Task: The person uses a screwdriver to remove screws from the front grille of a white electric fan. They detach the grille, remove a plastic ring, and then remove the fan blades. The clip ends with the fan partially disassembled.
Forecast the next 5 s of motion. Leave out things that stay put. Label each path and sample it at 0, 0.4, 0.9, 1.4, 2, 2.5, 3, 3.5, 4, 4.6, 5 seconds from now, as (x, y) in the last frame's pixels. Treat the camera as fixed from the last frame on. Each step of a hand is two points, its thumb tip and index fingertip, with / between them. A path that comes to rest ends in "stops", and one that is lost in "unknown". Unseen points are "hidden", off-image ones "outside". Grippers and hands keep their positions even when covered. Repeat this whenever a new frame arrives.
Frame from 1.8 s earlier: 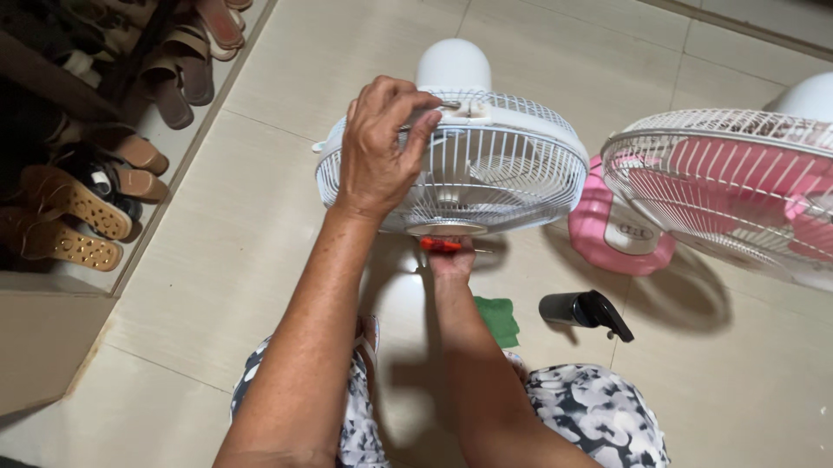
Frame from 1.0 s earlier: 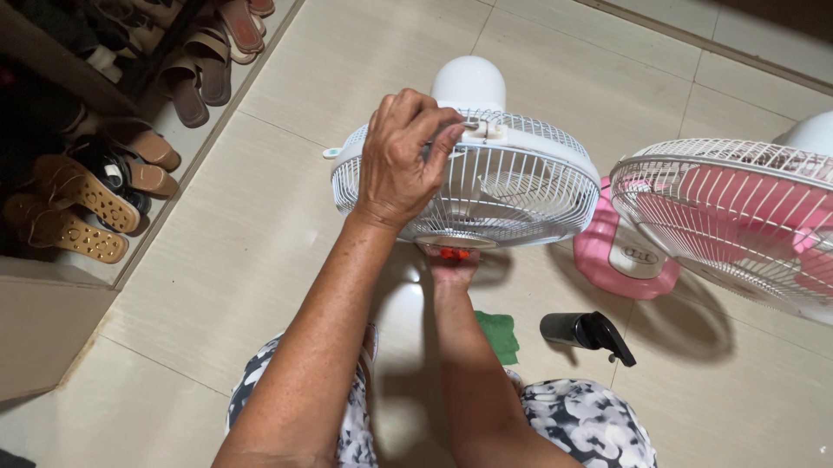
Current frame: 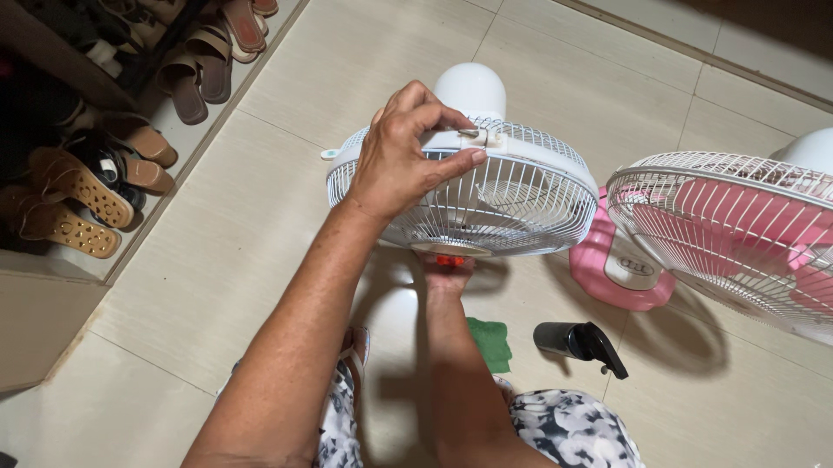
red-handled screwdriver: (450, 261) (449, 265) (449, 267) (450, 263) (455, 265) (466, 262) (472, 263) (483, 261) (477, 261) (482, 266) (482, 265)
white front fan grille: (462, 211) (464, 215) (461, 217) (462, 211) (461, 219) (471, 218) (481, 219) (490, 206) (488, 208) (495, 213) (493, 213)
white plastic ring: (478, 139) (479, 142) (485, 145) (498, 125) (472, 149) (482, 147) (487, 137) (484, 127) (495, 130) (516, 139) (526, 144)
white electric fan: (466, 156) (463, 164) (461, 167) (465, 155) (465, 167) (463, 165) (469, 163) (475, 160) (474, 160) (480, 167) (481, 170)
left hand: (484, 162)/(466, 132) (473, 185)/(469, 130) (477, 186)/(473, 134) (493, 147)/(503, 112) (483, 187)/(466, 122) (481, 165)/(473, 124) (488, 150)/(472, 104) (484, 212)/(465, 93) (483, 227)/(451, 112) (472, 236)/(456, 118) (479, 232)/(468, 132)
right hand: (470, 239)/(454, 220) (468, 244)/(453, 223) (468, 248)/(452, 228) (467, 250)/(455, 228) (469, 244)/(458, 227) (478, 246)/(462, 227) (483, 246)/(464, 224) (493, 247)/(478, 227) (491, 248)/(479, 224) (507, 249)/(486, 228) (507, 236)/(488, 218)

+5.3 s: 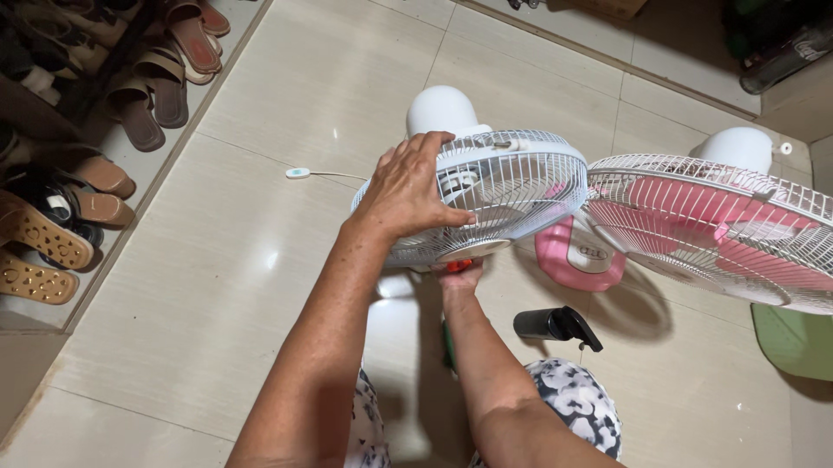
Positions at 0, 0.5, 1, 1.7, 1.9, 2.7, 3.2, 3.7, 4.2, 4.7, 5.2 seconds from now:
red-handled screwdriver: (458, 265) (464, 264) (464, 260) (505, 252) (516, 239) (449, 279) (453, 268) (449, 264) (456, 257) (451, 254) (444, 256)
white front fan grille: (471, 212) (475, 209) (475, 205) (456, 214) (452, 228) (453, 222) (462, 211) (463, 206) (470, 198) stops
white plastic ring: (505, 147) (516, 144) (518, 138) (487, 138) (488, 144) (489, 140) (490, 138) (496, 131) stops
white electric fan: (456, 175) (458, 171) (459, 169) (441, 170) (443, 172) (446, 166) stops
left hand: (469, 230)/(448, 138) (491, 238)/(448, 108) (487, 226)/(460, 129) (451, 228)/(438, 126) (449, 220)/(442, 133) (453, 208)/(448, 123) (453, 239)/(460, 121) (465, 233)/(464, 125) (475, 213)/(457, 120) stops
right hand: (481, 235)/(464, 217) (489, 236)/(471, 221) (491, 228)/(473, 216) (535, 235)/(525, 223) (546, 209)/(529, 196) (469, 249)/(449, 237) (478, 243)/(457, 227) (474, 239)/(455, 226) (484, 230)/(465, 212) (475, 226)/(456, 213) (478, 223)/(456, 208)

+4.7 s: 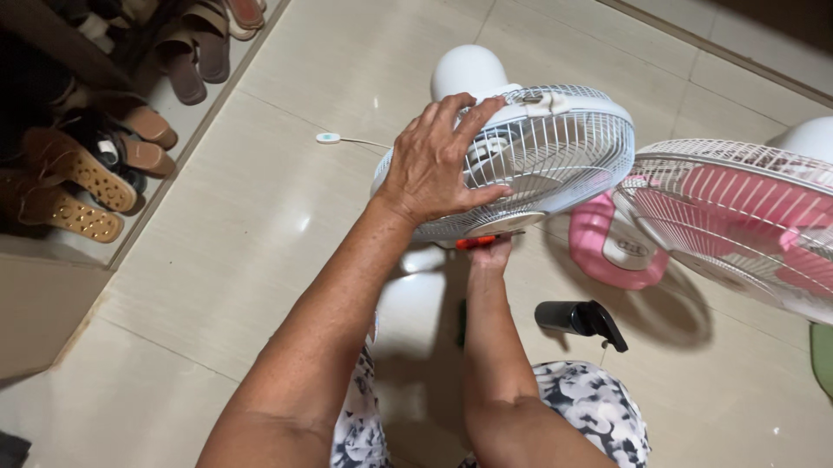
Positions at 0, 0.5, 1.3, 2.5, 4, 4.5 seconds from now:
red-handled screwdriver: (482, 241) (474, 241) (465, 248) (477, 252) (468, 260) (468, 263)
white front fan grille: (502, 185) (504, 183) (496, 190) (513, 190) (504, 203) (500, 201)
white plastic ring: (543, 104) (542, 103) (528, 109) (532, 112) (550, 129) (542, 125)
white electric fan: (483, 142) (484, 142) (480, 144) (486, 155) (484, 165) (479, 165)
left hand: (504, 192)/(495, 96) (507, 191)/(496, 95) (476, 184)/(462, 81) (425, 240)/(384, 150) (413, 211)/(423, 135) (409, 209)/(422, 146)
right hand: (511, 214)/(492, 198) (513, 211)/(493, 192) (493, 221)/(476, 194) (498, 229)/(481, 216) (501, 232)/(480, 222) (499, 236)/(485, 220)

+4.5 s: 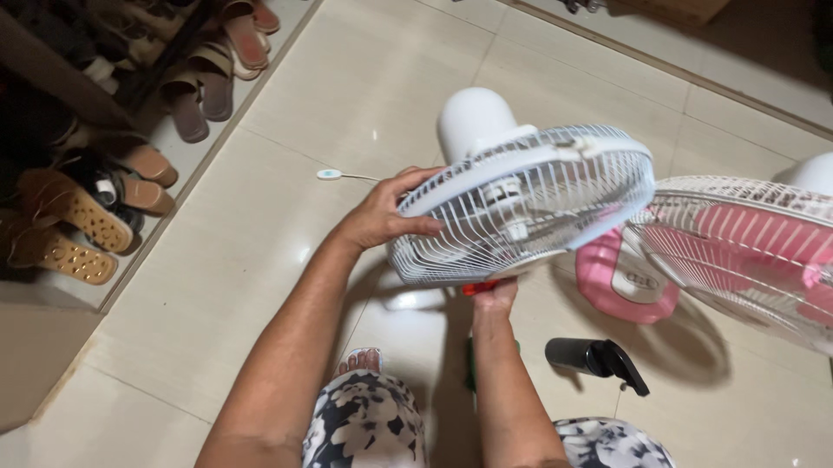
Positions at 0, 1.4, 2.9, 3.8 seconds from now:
red-handled screwdriver: (484, 286) (486, 277) hidden (509, 278)
white front fan grille: (521, 224) (528, 208) (542, 256) (518, 212)
white plastic ring: (573, 149) (561, 132) (546, 134) (577, 117)
white electric fan: (498, 189) (495, 177) (488, 177) (500, 165)
left hand: (440, 234)/(449, 171) (425, 194)/(429, 163) (421, 265)/(386, 201) (439, 274)/(446, 219)
right hand: (516, 258)/(500, 242) (520, 252)/(503, 234) (512, 246)/(497, 234) (535, 251)/(524, 257)

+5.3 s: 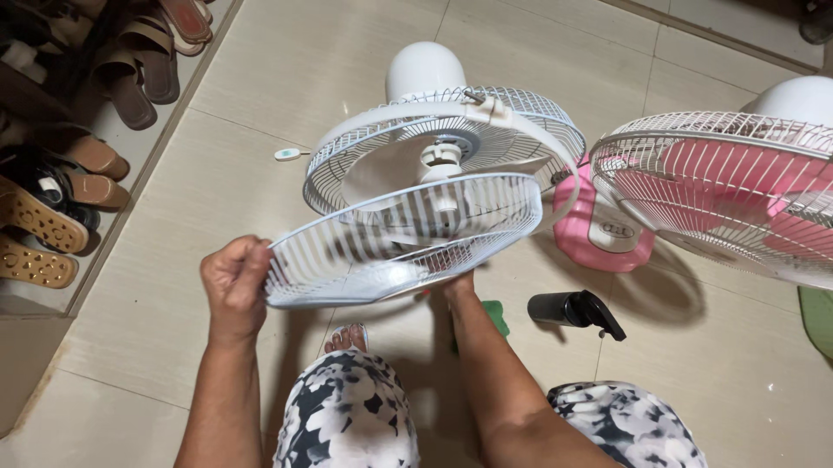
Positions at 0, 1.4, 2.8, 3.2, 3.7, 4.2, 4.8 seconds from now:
red-handled screwdriver: (427, 292) outside outside outside outside outside hidden
white front fan grille: (406, 247) (475, 249) (406, 292) (416, 279) (431, 384) stops
white plastic ring: (484, 113) (484, 113) (508, 116) (503, 122) (505, 117) (489, 124) (477, 175)
left hand: (263, 245)/(265, 273) (343, 169)/(337, 207) (443, 263)/(433, 268) (420, 223)/(412, 223) (424, 222)/(401, 217) (362, 182)/(327, 138) (468, 179)/(462, 148)
right hand: (466, 240)/(448, 235) (692, 165)/(656, 145) (555, 129)/(556, 118) (541, 132)/(541, 121) (544, 128)/(542, 115) (532, 136)/(537, 122) (503, 173)/(501, 158)

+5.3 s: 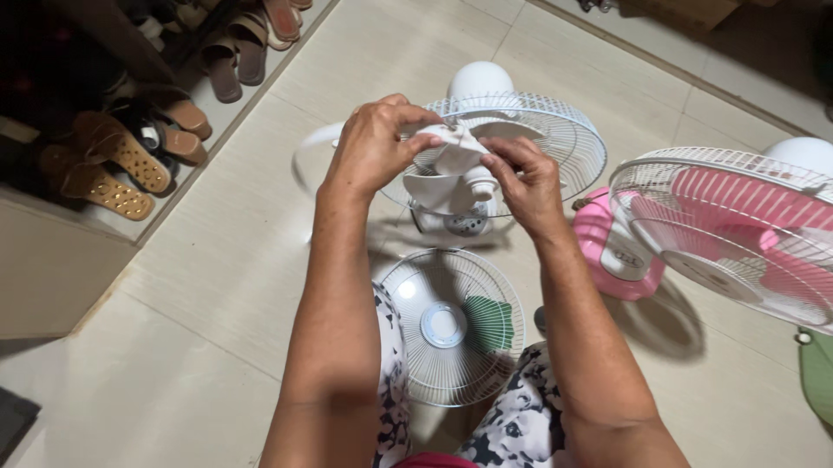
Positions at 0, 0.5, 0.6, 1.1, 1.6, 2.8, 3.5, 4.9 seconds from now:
white plastic ring: (453, 137) (516, 130) (520, 133) (544, 136) (574, 196) (548, 198) (507, 186) (532, 147)
left hand: (441, 144)/(441, 119) (495, 134)/(487, 138) (500, 134)/(491, 139) (523, 142)/(521, 138) (538, 202)/(553, 179) (534, 210)/(539, 192) (493, 187)/(488, 177) (431, 172)/(435, 154)
right hand: (488, 158)/(487, 143) (538, 141)/(535, 139) (540, 144)/(537, 140) (553, 149)/(553, 129) (586, 219)/(586, 178) (559, 217)/(562, 184) (556, 286)/(569, 238) (603, 171)/(612, 164)

